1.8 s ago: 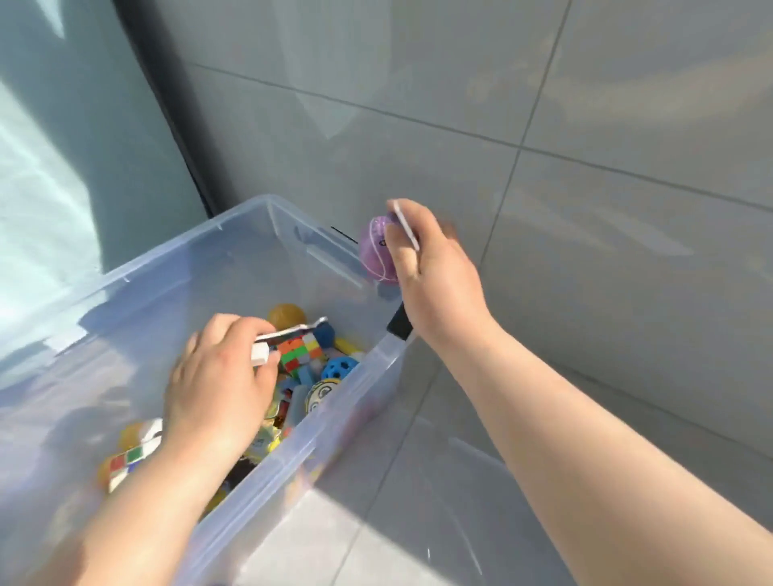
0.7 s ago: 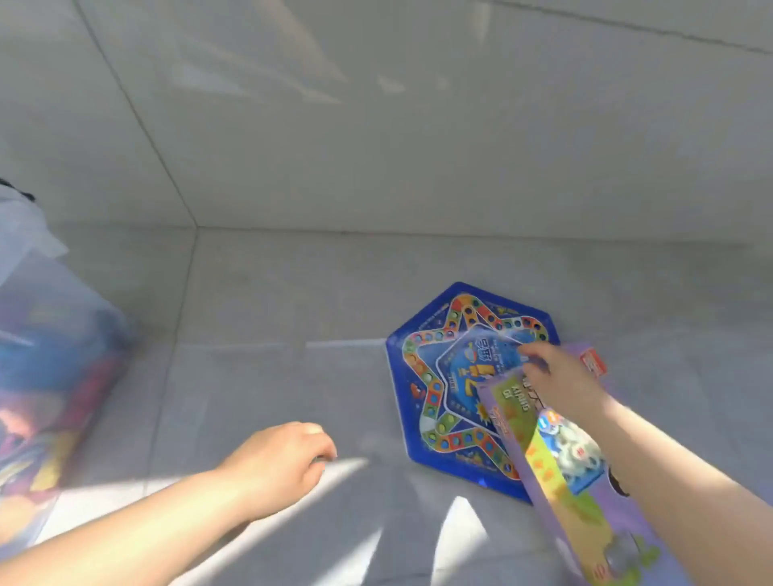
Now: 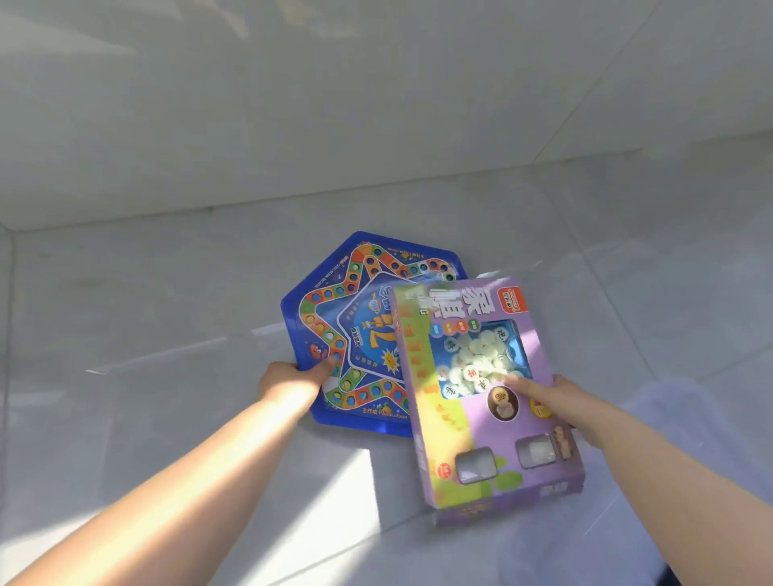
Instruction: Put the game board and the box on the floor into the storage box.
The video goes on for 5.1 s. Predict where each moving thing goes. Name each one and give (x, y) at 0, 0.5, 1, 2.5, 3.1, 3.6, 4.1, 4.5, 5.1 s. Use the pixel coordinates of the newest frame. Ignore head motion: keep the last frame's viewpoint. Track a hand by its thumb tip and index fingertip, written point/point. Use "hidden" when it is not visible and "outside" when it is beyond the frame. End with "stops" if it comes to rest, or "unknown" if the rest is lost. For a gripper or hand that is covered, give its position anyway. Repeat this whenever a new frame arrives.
blue hexagonal game board: (377, 332) (352, 285) (319, 272) hidden hidden hidden hidden outside outside
purple Chinese chess box: (486, 393) (398, 295) (388, 281) hidden hidden outside hidden outside hidden
left hand: (332, 355)/(325, 375) (341, 333)/(333, 372) (339, 320)/(327, 331) unknown
right hand: (499, 380)/(512, 391) (426, 302)/(450, 314) (424, 289)/(418, 292) unknown

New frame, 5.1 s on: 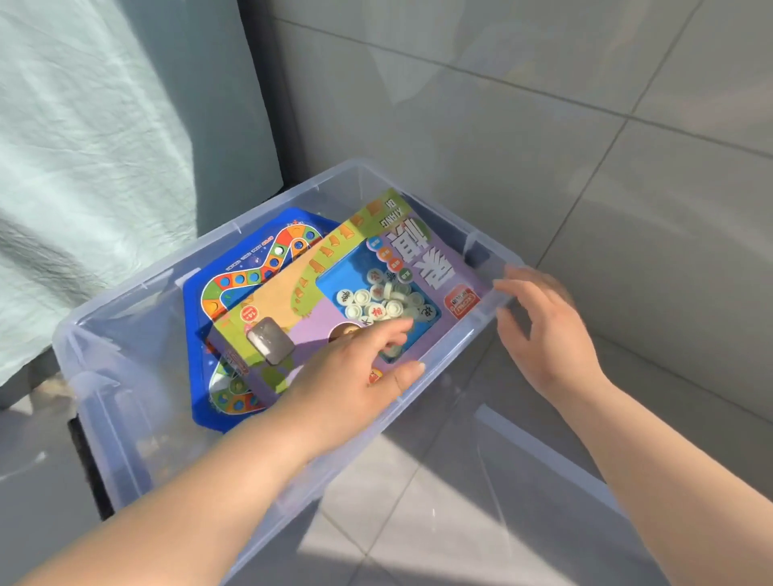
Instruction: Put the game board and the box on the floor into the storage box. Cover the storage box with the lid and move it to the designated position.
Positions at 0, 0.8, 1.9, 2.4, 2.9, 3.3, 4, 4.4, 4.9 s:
clear plastic lid with black handle: hidden hidden outside outside outside (529, 342) (327, 312) (333, 303) (321, 317)
clear plastic storage box: (284, 362) (284, 362) (284, 362) (284, 362) (284, 362) (284, 362) (284, 362) (342, 333) (329, 348)
left hand: (434, 361)/(414, 307) outside outside outside (556, 293)/(475, 221) (275, 301)/(271, 265) (129, 391)/(85, 361) (138, 371)/(115, 359) (123, 321)/(95, 300)
right hand: (498, 306)/(490, 281) outside outside outside outside (577, 315)/(529, 300) (476, 232)/(483, 191) (458, 203)/(464, 185) (474, 225)/(486, 239)

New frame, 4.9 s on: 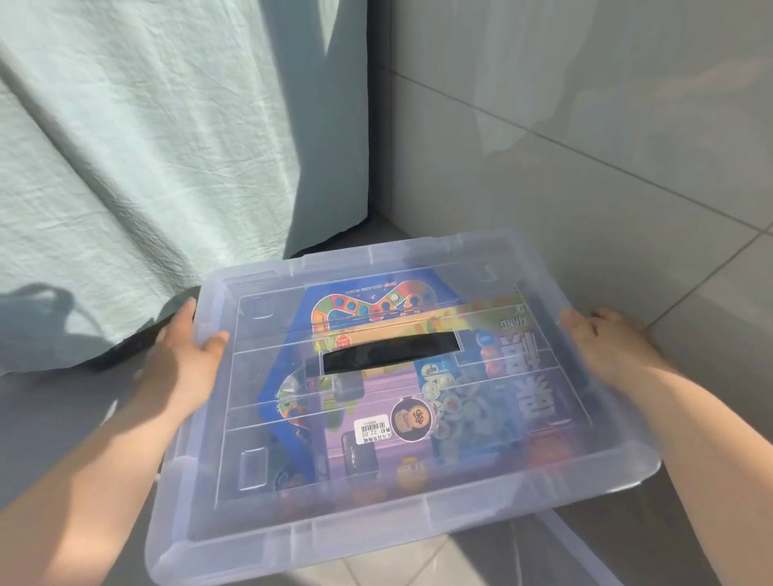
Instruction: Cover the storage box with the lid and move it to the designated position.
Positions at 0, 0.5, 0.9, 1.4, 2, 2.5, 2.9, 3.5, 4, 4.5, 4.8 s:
clear plastic lid with black handle: (393, 375) (389, 368) (389, 368) (394, 371) (395, 369) (393, 373) (411, 390) outside hidden hidden hidden
clear plastic storage box: (393, 405) (392, 399) (392, 399) (392, 399) (392, 399) (392, 399) (412, 420) outside hidden hidden hidden
left hand: (216, 330)/(198, 304) (451, 389)/(426, 307) (449, 386)/(431, 308) (264, 337)/(239, 292) (210, 350)/(204, 355) (222, 371)/(218, 353) (241, 365)/(229, 318) (347, 553)/(352, 404) unknown
right hand: (561, 308)/(568, 320) (553, 309)/(573, 335) (559, 309)/(584, 314) (425, 362)/(423, 306) (415, 349)/(418, 307) (562, 326)/(595, 295) (583, 382)/(602, 375) unknown

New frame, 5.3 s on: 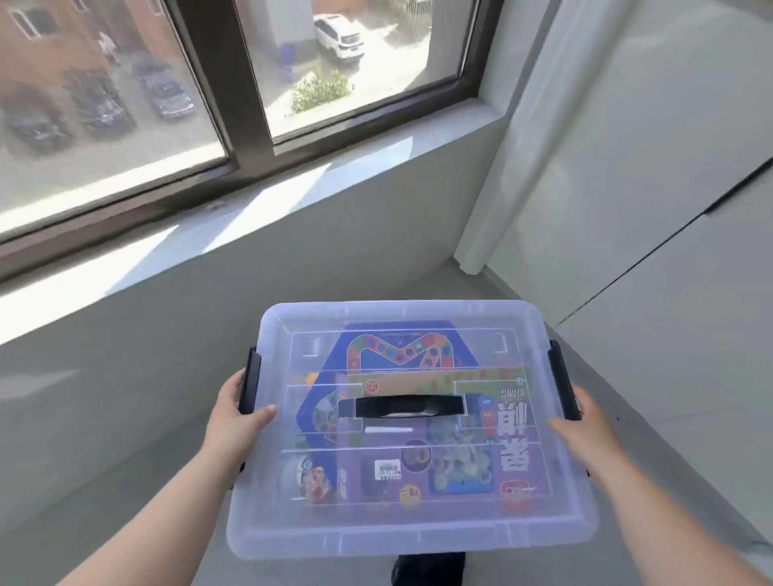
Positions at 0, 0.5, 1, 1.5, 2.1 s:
clear plastic lid with black handle: (411, 417) (434, 288) (438, 306) (436, 311) (434, 291)
clear plastic storage box: (411, 433) (435, 302) (439, 316) (436, 321) (435, 300)
left hand: (273, 406)/(249, 366) (358, 314)/(329, 305) (387, 335)/(365, 334) (392, 348)/(378, 355) (396, 334)/(385, 340)
right hand: (555, 423)/(549, 389) (504, 260)/(498, 245) (485, 278)/(479, 269) (493, 300)/(510, 294) (484, 297)/(478, 293)

